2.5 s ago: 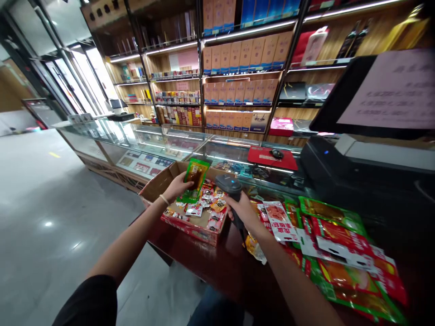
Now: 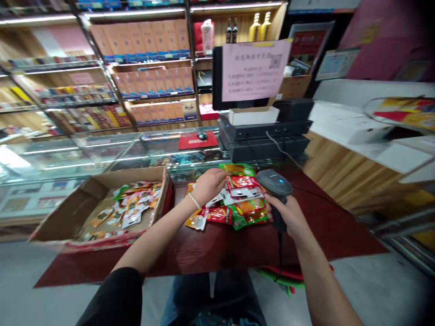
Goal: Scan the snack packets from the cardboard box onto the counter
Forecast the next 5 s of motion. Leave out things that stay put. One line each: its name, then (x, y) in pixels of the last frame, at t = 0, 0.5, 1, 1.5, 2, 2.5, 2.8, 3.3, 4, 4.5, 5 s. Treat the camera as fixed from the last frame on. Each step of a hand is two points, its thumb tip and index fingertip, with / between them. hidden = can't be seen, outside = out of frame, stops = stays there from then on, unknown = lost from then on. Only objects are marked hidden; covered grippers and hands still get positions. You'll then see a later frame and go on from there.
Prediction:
black handheld barcode scanner: (276, 190) (175, 182) (141, 187) (141, 187) (151, 189) (171, 196) (208, 192) (231, 194) (195, 188) (143, 192) (130, 190)
small yellow snack packet: hidden hidden hidden (134, 200) (119, 185) (143, 181) (175, 187) (193, 201) (188, 203) stops
left hand: (227, 180)/(231, 177) (134, 185)/(138, 181) (132, 207)/(133, 196) (130, 209)/(135, 199) (112, 186)/(116, 182) (134, 180)/(139, 177) (170, 188)/(172, 181) (195, 208)/(194, 194) (149, 201)/(153, 192) (93, 211)/(95, 204) (114, 211)/(108, 210)
right hand: (264, 194)/(267, 199) (166, 189)/(174, 191) (132, 195)/(141, 195) (133, 195)/(141, 196) (143, 197)/(151, 195) (169, 207)/(173, 200) (200, 199)/(207, 199) (223, 200)/(229, 205) (186, 196)/(196, 203) (134, 202)/(145, 201) (125, 203)/(131, 198)

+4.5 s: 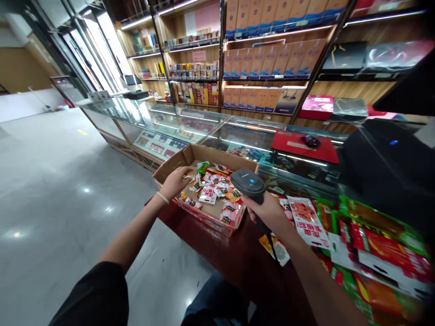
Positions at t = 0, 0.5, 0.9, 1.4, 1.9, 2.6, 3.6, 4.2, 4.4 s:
black handheld barcode scanner: (250, 190) (232, 178) (241, 180) (272, 203) (320, 238) outside (343, 236) (286, 202) (287, 201)
small yellow and white snack packet: hidden hidden (201, 169) (242, 174) (272, 179) (323, 220) hidden (319, 221) (319, 221)
left hand: (192, 178)/(194, 172) (197, 181)/(193, 178) (203, 174)/(199, 174) (242, 176)/(236, 173) (271, 185)/(264, 184) (327, 225)/(328, 226) (253, 202)/(252, 195) (232, 202)/(233, 196) (230, 214)/(235, 210)
right hand: (240, 197)/(247, 201) (225, 189)/(230, 187) (233, 188)/(238, 186) unknown

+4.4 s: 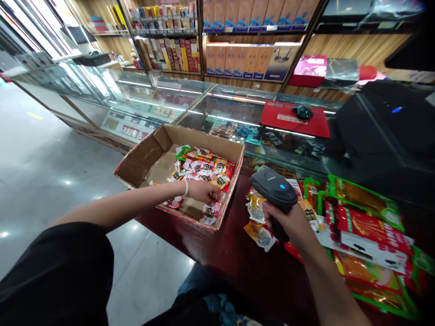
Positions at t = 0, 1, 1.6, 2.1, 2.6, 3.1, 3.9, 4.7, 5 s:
black handheld barcode scanner: (275, 193) (326, 233) (379, 280) (385, 297) (353, 288) (421, 319) (343, 247) (227, 166) (234, 163)
small pink and white snack packet: (215, 197) (241, 177) (273, 203) (279, 205) (292, 210) (313, 205) hidden (307, 207) (307, 207)
left hand: (212, 208)/(217, 203) (238, 186)/(236, 172) (281, 190)/(295, 203) (283, 198)/(286, 198) (303, 213)/(297, 207) (317, 215)/(328, 208) (245, 201)/(250, 188) (169, 194)/(176, 190) (170, 204)/(172, 200)
right hand: (260, 204)/(266, 210) (307, 242)/(309, 253) (358, 290)/(352, 289) (363, 302)/(357, 299) (341, 300)/(341, 288) (399, 324)/(388, 311) (322, 258)/(319, 260) (218, 176)/(226, 178) (225, 173)/(232, 177)

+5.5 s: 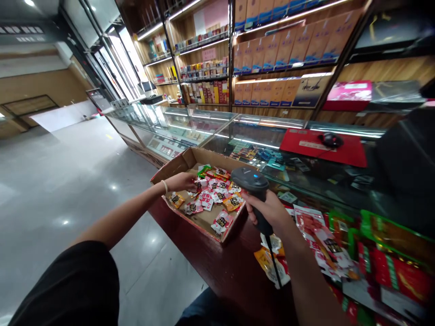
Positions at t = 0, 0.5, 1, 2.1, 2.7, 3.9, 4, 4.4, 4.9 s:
black handheld barcode scanner: (253, 187) (297, 227) outside outside outside (292, 227) (277, 214) (261, 193) (265, 198)
small pink and white snack packet: (197, 187) (234, 188) (301, 234) (313, 222) (310, 219) (260, 219) stops
left hand: (197, 189)/(197, 187) (230, 193)/(229, 189) (298, 231)/(280, 224) (316, 244)/(309, 219) (316, 242)/(313, 219) (216, 185)/(219, 181) (208, 176)/(211, 173) (212, 174)/(212, 171) (214, 182)/(212, 181)
right hand: (242, 195)/(249, 204) (278, 237)/(285, 249) outside outside outside (274, 235)/(284, 254) (261, 221)/(270, 235) (249, 199)/(253, 207) (252, 204)/(257, 211)

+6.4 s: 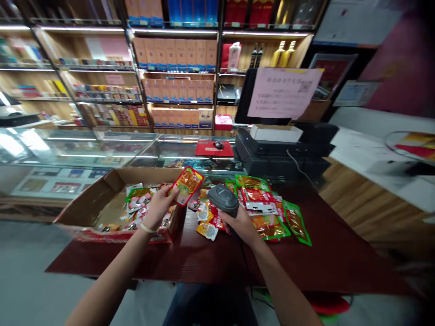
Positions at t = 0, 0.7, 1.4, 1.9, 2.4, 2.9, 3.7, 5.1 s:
black handheld barcode scanner: (224, 203) (292, 218) (256, 204) (201, 190) (178, 180) (169, 180) (182, 187) (219, 199)
red-edged orange snack packet: (186, 186) (227, 194) stops
green-edged snack packet: (138, 193) (138, 193) (138, 193) (138, 193) (138, 193) (149, 190) (132, 181) (168, 179)
left hand: (182, 190)/(182, 189) (234, 203)/(232, 202) (216, 199)/(223, 193) (143, 195)/(147, 189) (133, 191)/(136, 187) (146, 198)/(148, 191) (129, 183)/(125, 183) (170, 178)/(168, 174)
right hand: (219, 212)/(221, 207) (282, 222)/(283, 227) (248, 210)/(252, 220) (193, 197)/(200, 205) (170, 188)/(178, 193) (163, 187)/(171, 191) (173, 195)/(180, 200) (212, 207)/(218, 211)

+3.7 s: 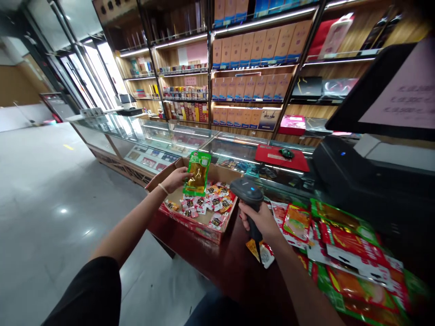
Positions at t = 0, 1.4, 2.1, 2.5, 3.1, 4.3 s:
black handheld barcode scanner: (249, 197) (299, 230) (337, 251) (381, 275) (348, 250) (224, 188)
green-edged snack packet: (197, 174) (230, 182) (254, 192) (270, 224) (266, 229) (255, 216)
left hand: (196, 175)/(192, 174) (235, 182)/(232, 177) (261, 198)/(258, 190) (283, 241)/(283, 221) (293, 240)/(296, 220) (194, 189)/(189, 185)
right hand: (239, 204)/(243, 210) (287, 238)/(292, 244) (324, 256)/(329, 269) (361, 273)/(363, 288) (328, 250)/(332, 265) (217, 195)/(223, 200)

